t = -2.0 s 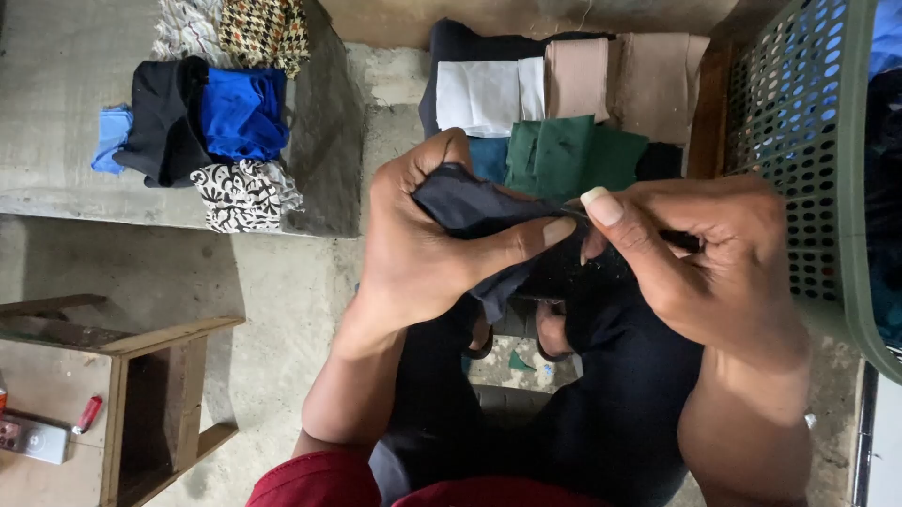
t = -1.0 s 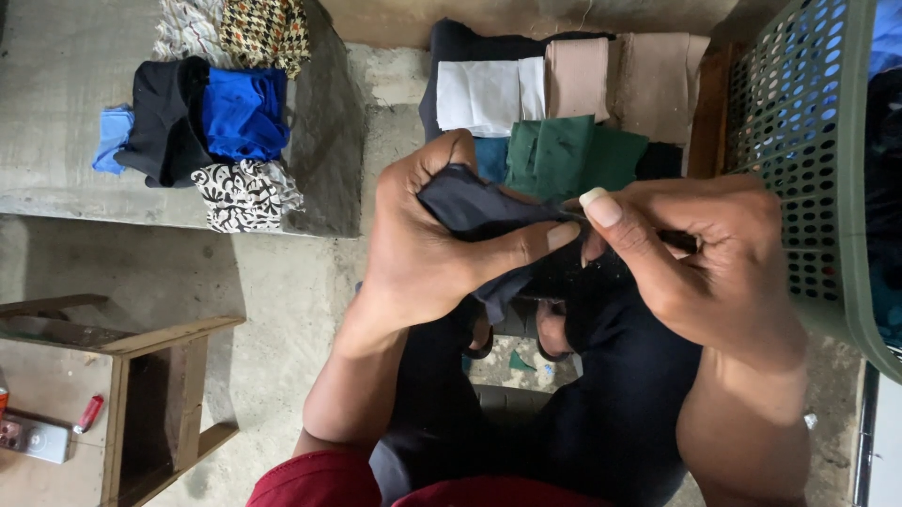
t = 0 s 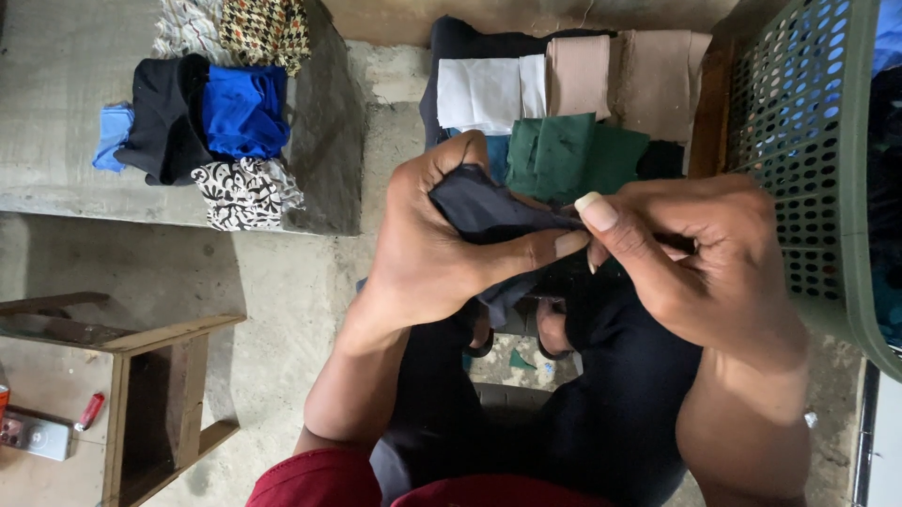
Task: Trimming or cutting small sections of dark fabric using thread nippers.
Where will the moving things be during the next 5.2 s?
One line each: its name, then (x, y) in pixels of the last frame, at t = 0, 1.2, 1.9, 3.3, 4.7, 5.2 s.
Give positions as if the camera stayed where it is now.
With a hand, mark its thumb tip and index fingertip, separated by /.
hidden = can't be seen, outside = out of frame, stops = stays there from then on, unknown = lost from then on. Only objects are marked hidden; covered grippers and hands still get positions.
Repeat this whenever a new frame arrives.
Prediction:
dark grey fabric piece: (496, 218) (498, 218) (500, 217) (499, 215) (475, 214) (480, 218)
thread nippers: (665, 241) (665, 243) (654, 243) (627, 249) (529, 199) (530, 205)
left hand: (576, 243)/(540, 201) (577, 247)/(524, 206) (580, 249)/(504, 215) (573, 241)/(504, 215) (526, 223)/(461, 214) (528, 230)/(463, 214)
right hand: (582, 214)/(596, 270) (581, 214)/(598, 270) (575, 208)/(589, 254) (556, 207)/(562, 203) (533, 212)/(543, 170) (529, 221)/(543, 182)

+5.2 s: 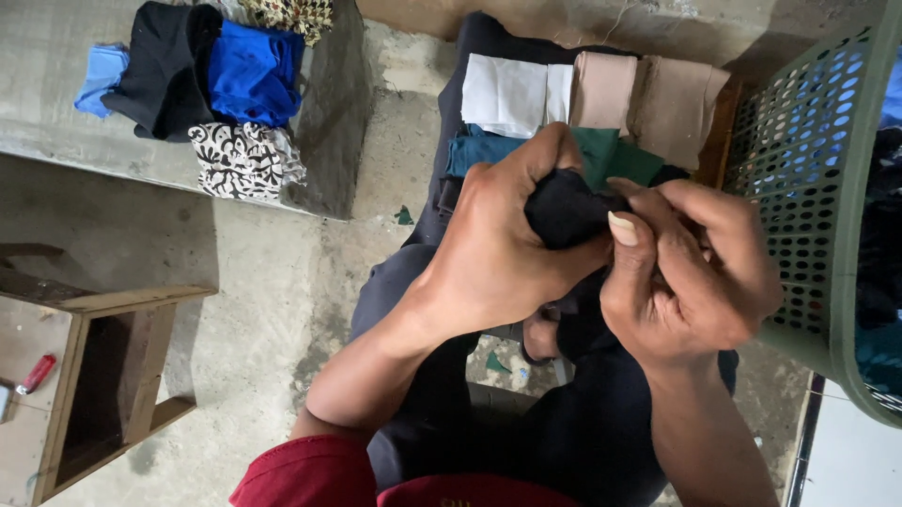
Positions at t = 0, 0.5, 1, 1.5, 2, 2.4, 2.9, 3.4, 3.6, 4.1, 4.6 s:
dark grey fabric piece: (569, 211) (563, 198) (570, 193) (576, 213) (613, 231) (610, 230) (597, 201) (592, 198) (602, 215) (601, 214) (598, 221)
thread nippers: (620, 206) (689, 208) (707, 191) (714, 224) (740, 190) (748, 183) (754, 184) (741, 208) (679, 235) (696, 227) (684, 239)
left hand: (615, 229)/(557, 205) (637, 227)/(553, 191) (654, 236)/(542, 190) (658, 239)/(554, 203) (635, 196)/(607, 190) (643, 185)/(615, 190) (659, 203)/(556, 201) (647, 204)/(542, 198) (669, 240)/(575, 216) (669, 233)/(566, 212) (666, 243)/(567, 218)
right hand: (627, 221)/(629, 185) (642, 216)/(645, 161) (680, 194)/(638, 184) (640, 228)/(631, 209) (676, 184)/(666, 209) (676, 186)/(678, 207) (680, 181)/(675, 207) (765, 222)/(744, 182) (693, 243)/(683, 212) (722, 225)/(706, 232) (714, 238)/(693, 251)

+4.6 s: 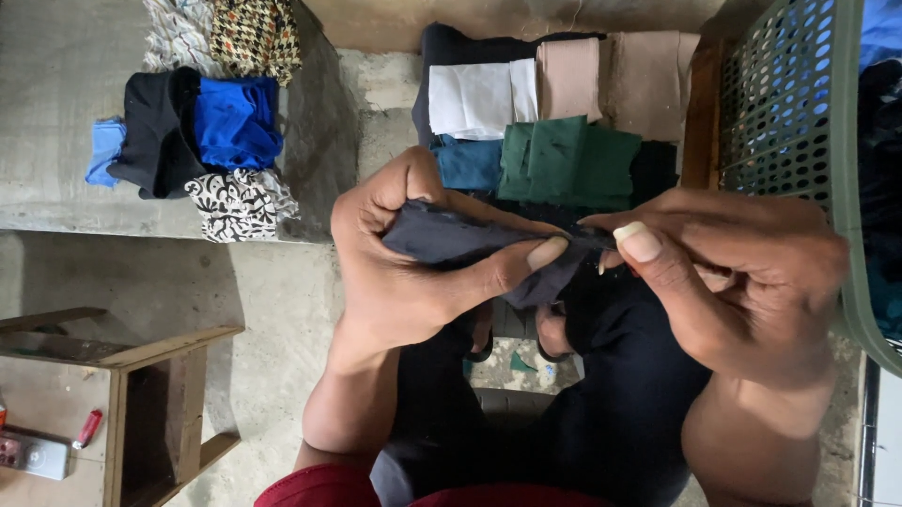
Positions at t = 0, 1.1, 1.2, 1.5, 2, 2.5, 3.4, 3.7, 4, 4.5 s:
thread nippers: (598, 238) (586, 226) (585, 227) (582, 235) (582, 239) (577, 238) stops
right hand: (622, 234)/(613, 247) (607, 230)/(599, 211) (597, 231)/(595, 222) (598, 239)/(592, 226) (597, 235)/(596, 232) (588, 241)/(593, 242) (586, 236)/(581, 234) (588, 241)/(583, 228) (587, 239)/(580, 230) (581, 242)/(570, 222)

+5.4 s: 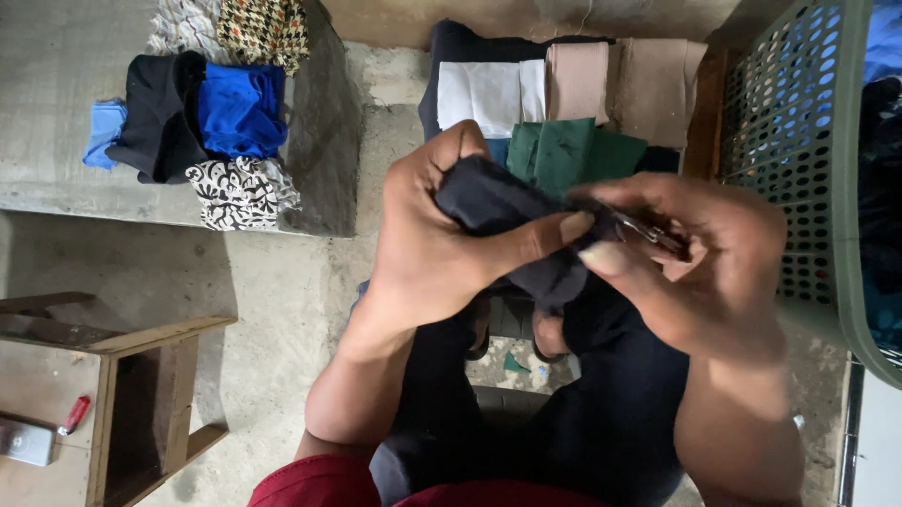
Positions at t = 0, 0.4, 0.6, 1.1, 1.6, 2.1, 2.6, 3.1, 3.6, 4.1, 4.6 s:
dark grey fabric piece: (519, 214) (527, 207) (556, 234) (524, 205) (499, 218) (505, 234) (501, 235) (508, 222) (549, 242) (540, 240) (491, 205)
thread nippers: (648, 232) (680, 199) (715, 179) (706, 177) (605, 217) (595, 226) (591, 226) (631, 236) (700, 180) (685, 183) (674, 186)
left hand: (576, 220)/(480, 213) (567, 217)/(505, 198) (553, 206)/(479, 219) (565, 203)/(462, 219) (562, 219)/(465, 233) (568, 238)/(484, 243) (565, 238)/(480, 247) (560, 230)/(464, 231) (552, 207)/(513, 206) (546, 201)/(453, 219) (538, 190)/(434, 215)
right hand: (592, 251)/(598, 203) (605, 210)/(609, 221) (643, 201)/(640, 202) (633, 193)/(629, 205) (602, 223)/(615, 176) (599, 236)/(606, 199) (593, 244)/(599, 207) (627, 246)/(631, 205) (631, 205)/(627, 210) (624, 215)/(628, 236) (696, 207)/(653, 147)

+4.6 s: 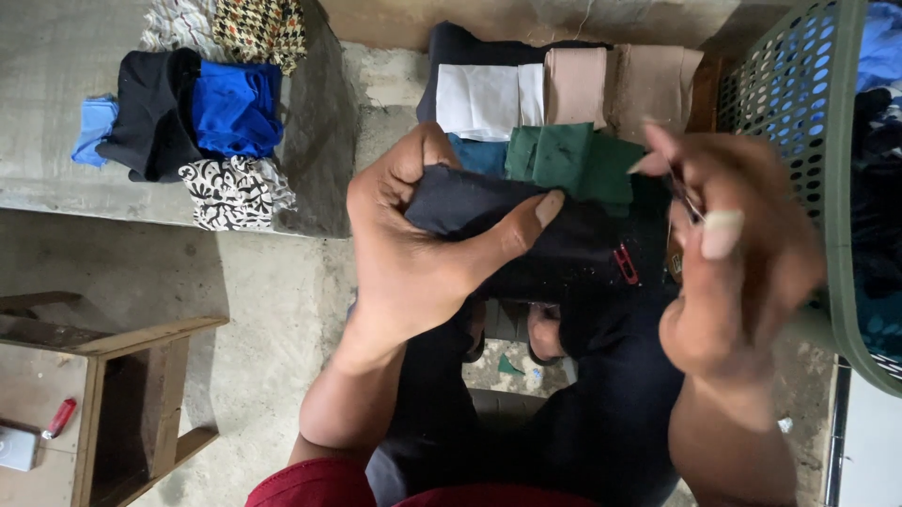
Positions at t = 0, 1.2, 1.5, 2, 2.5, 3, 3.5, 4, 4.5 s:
dark grey fabric piece: (500, 211) (491, 239) (492, 240) (494, 245) (496, 246) (500, 232) (523, 240) (547, 252) (565, 248)
thread nippers: (682, 194) (601, 224) (603, 226) (605, 228) (604, 228) (670, 248) (665, 207) (691, 204) (728, 174)
left hand: (548, 196)/(443, 221) (568, 234)/(456, 243) (567, 235)/(465, 244) (570, 244)/(472, 253) (578, 248)/(472, 253) (570, 234)/(476, 234) (519, 191)/(417, 216) (528, 200)/(457, 179) (537, 238)/(499, 251)
right hand: (705, 215)/(660, 154) (618, 237)/(615, 221) (618, 236)/(610, 224) (615, 238)/(608, 210) (623, 239)/(610, 220) (572, 246)/(582, 191) (580, 207)/(570, 211) (617, 193)/(656, 256) (659, 169)/(637, 177)

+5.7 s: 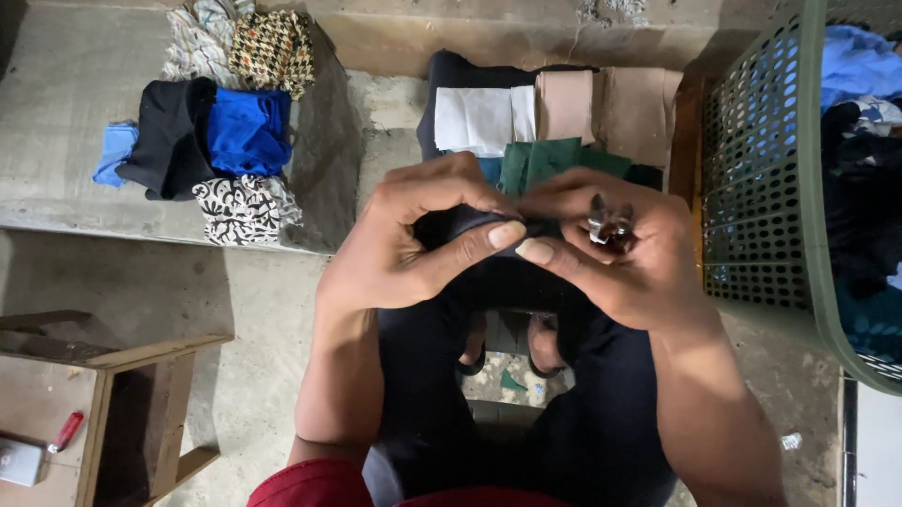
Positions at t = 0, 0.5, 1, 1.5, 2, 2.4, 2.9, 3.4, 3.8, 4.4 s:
dark grey fabric piece: (482, 232) (509, 232) (510, 234) (497, 233) (497, 237) (504, 238) (521, 251) (503, 249) (504, 243) (471, 222)
thread nippers: (609, 228) (635, 214) (641, 207) (622, 216) (625, 200) (613, 197) (619, 200) (623, 202) (633, 216) (570, 209)
left hand: (514, 233)/(516, 227) (536, 246)/(520, 227) (542, 248)/(532, 240) (541, 244)/(511, 253) (542, 254)/(533, 239) (543, 254)/(515, 254) (536, 234)/(506, 260) (507, 223)/(499, 223) (501, 219)/(499, 200) (516, 233)/(517, 208)
right hand: (521, 247)/(518, 204) (552, 212)/(550, 217) (557, 200)/(553, 221) (525, 210)/(530, 215) (553, 194)/(549, 199) (534, 198)/(542, 212) (552, 180)/(549, 198) (535, 212)/(540, 207) (545, 211)/(553, 212) (498, 225)/(496, 220)

